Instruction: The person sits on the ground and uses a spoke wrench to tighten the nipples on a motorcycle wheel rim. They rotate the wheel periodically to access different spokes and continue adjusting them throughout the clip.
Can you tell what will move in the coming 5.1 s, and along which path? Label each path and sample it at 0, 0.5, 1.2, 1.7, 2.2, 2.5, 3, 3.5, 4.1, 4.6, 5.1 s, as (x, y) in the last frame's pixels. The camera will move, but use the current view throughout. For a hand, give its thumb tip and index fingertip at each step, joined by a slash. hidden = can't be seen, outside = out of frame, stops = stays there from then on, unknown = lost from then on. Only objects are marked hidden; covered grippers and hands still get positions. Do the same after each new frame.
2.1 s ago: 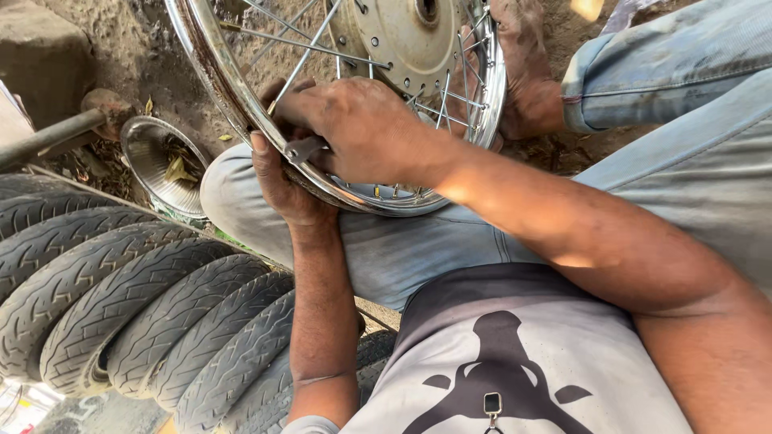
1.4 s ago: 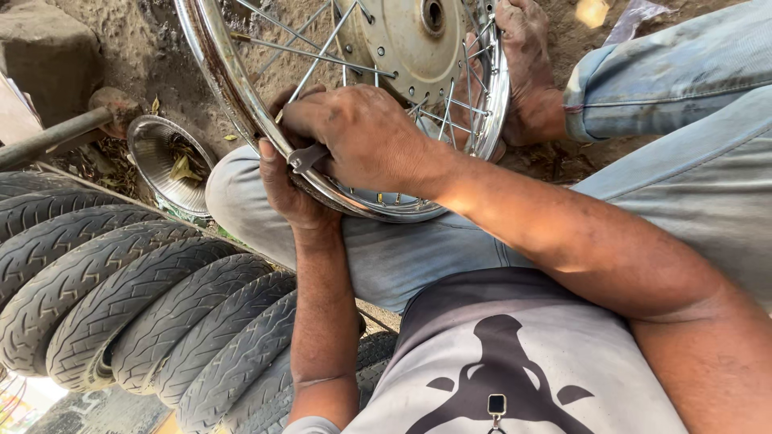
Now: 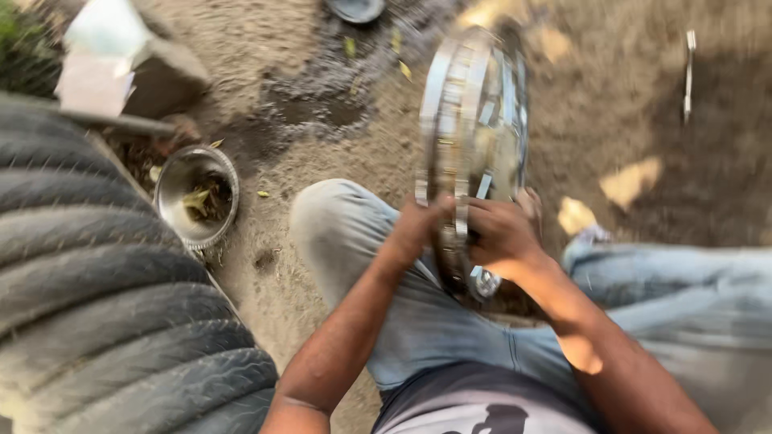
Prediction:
chrome spoked motorcycle wheel: (473, 163) (458, 177) (459, 178) stops
small metal spoke wrench: (424, 215) (445, 193) (475, 190) (468, 198) (471, 157) (475, 161) (481, 167) (484, 130) (483, 129) (489, 137) (489, 172)
left hand: (444, 201)/(451, 195) (422, 192)/(426, 172) (428, 177)/(442, 196) (434, 185)/(464, 184) (434, 183)/(458, 184) (434, 189)/(455, 182) (442, 187)/(464, 183) (442, 186)/(464, 183) (443, 187)/(465, 190) (447, 187)/(470, 190) (444, 189)/(466, 182)
right hand: (462, 237)/(451, 214) (435, 189)/(428, 185) (474, 204)/(474, 187) (468, 200)/(464, 188) (479, 152)/(477, 152) (493, 174)/(504, 199) (482, 152)/(487, 156) (476, 131)/(470, 131) (478, 133)/(474, 122) (491, 135)/(487, 137) (502, 153)/(504, 165)

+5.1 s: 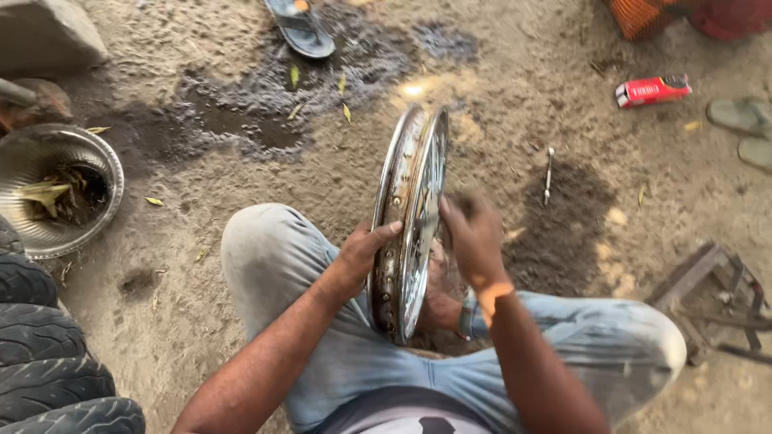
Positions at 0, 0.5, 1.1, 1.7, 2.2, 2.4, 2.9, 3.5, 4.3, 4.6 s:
small metal spoke wrench: (432, 218) (417, 211) (425, 227) (407, 287) (428, 227) (423, 207) (416, 260) (410, 269) (437, 225) (427, 210)
right hand: (445, 203)/(444, 215) (421, 197)/(424, 184) (444, 213)/(441, 214) (396, 305)/(411, 287) (446, 214)/(446, 215) (430, 193)/(433, 187) (420, 278)/(421, 263) (417, 288)/(422, 282) (451, 209)/(451, 208) (441, 202)/(436, 194)

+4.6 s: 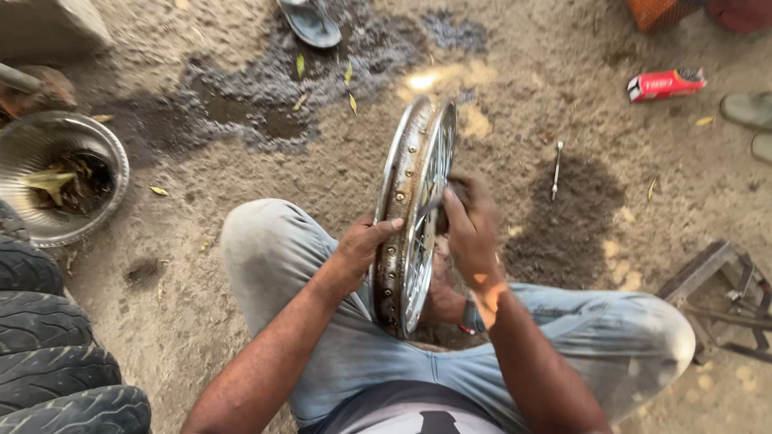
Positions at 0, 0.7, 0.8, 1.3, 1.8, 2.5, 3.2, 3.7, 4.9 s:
small metal spoke wrench: (433, 203) (432, 217) (434, 190) (432, 219) (428, 237) (430, 208) (423, 230) (418, 246) (412, 253)
right hand: (448, 195)/(443, 186) (447, 204)/(441, 208) (437, 182)/(436, 177) (453, 211)/(449, 215) (446, 236)/(444, 240) (438, 196)/(432, 192) (436, 249)/(447, 249) (423, 264)/(421, 247) (420, 276)/(430, 279)

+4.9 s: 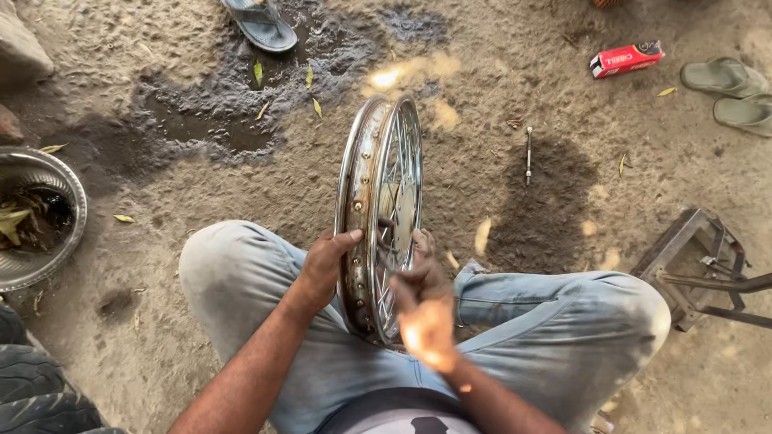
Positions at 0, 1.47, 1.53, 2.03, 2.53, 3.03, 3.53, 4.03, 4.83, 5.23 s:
chrome spoked motorcycle wheel: (380, 219) (377, 207) (371, 203) (363, 215) (363, 214) (366, 210) (365, 211) (368, 216) (363, 215) (358, 216)
small metal spoke wrench: (387, 258) hidden hidden (344, 252) (349, 223) (353, 195) (361, 201) (366, 223) (351, 199) (363, 206)
left hand: (363, 233)/(383, 233) (341, 226)/(360, 221) (334, 223)/(354, 219) (289, 209)/(318, 218) (306, 217)/(325, 208) (306, 215)/(326, 209) (312, 217)/(331, 208) (318, 224)/(339, 218) (311, 221)/(330, 209) (306, 220)/(324, 216)
right hand: (398, 280)/(408, 282) (383, 281)/(397, 261) (364, 298)/(380, 280) (352, 271)/(348, 250) unknown

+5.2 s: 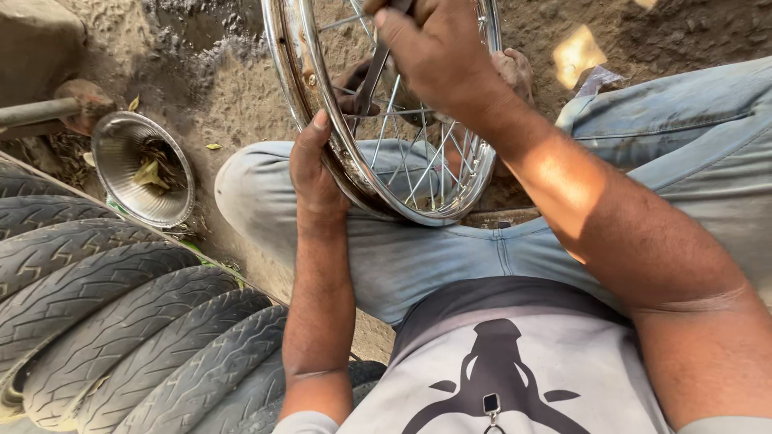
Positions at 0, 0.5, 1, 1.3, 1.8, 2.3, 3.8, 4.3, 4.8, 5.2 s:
chrome spoked motorcycle wheel: (386, 78) (400, 55) (395, 59) (398, 61) (399, 67) (402, 73) (388, 64) (382, 82) (390, 64) (389, 68)
small metal spoke wrench: (375, 66) (388, 54) (419, 133) (432, 72) (430, 130) hidden hidden (376, 131) (350, 107) (374, 105)
left hand: (319, 111)/(345, 94) (356, 107)/(379, 91) (357, 101)/(391, 83) (363, 95)/(396, 77) (367, 100)/(398, 94) (365, 96)/(391, 87) (337, 106)/(362, 88) (292, 124)/(329, 114) (337, 140)/(338, 126) (353, 132)/(355, 116)
right hand: (374, 27)/(369, 30) outside/(403, 11) (424, 154)/(435, 160) (448, 28)/(458, 51) (444, 136)/(451, 142) (420, 109)/(423, 91) (381, 160)/(381, 145) (399, 136)/(388, 126) (363, 103)/(368, 84) (385, 113)/(385, 97)

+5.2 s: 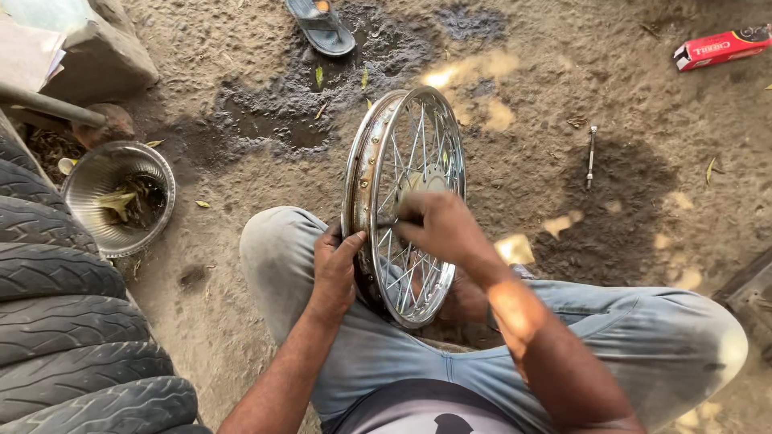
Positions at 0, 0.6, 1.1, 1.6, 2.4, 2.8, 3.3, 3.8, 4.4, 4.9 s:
small metal spoke wrench: (388, 222) (403, 205) (396, 213) (401, 207) (404, 230) (391, 247) (397, 236) (401, 227) (396, 253) (403, 230)
right hand: (394, 230)/(397, 220) (401, 217)/(406, 211) (397, 219)/(403, 214) (399, 219)/(402, 211) (403, 239)/(404, 228) (389, 251)/(393, 243) (399, 245)/(400, 237) (397, 233)/(398, 228) (393, 242)/(392, 235) (399, 232)/(401, 226)

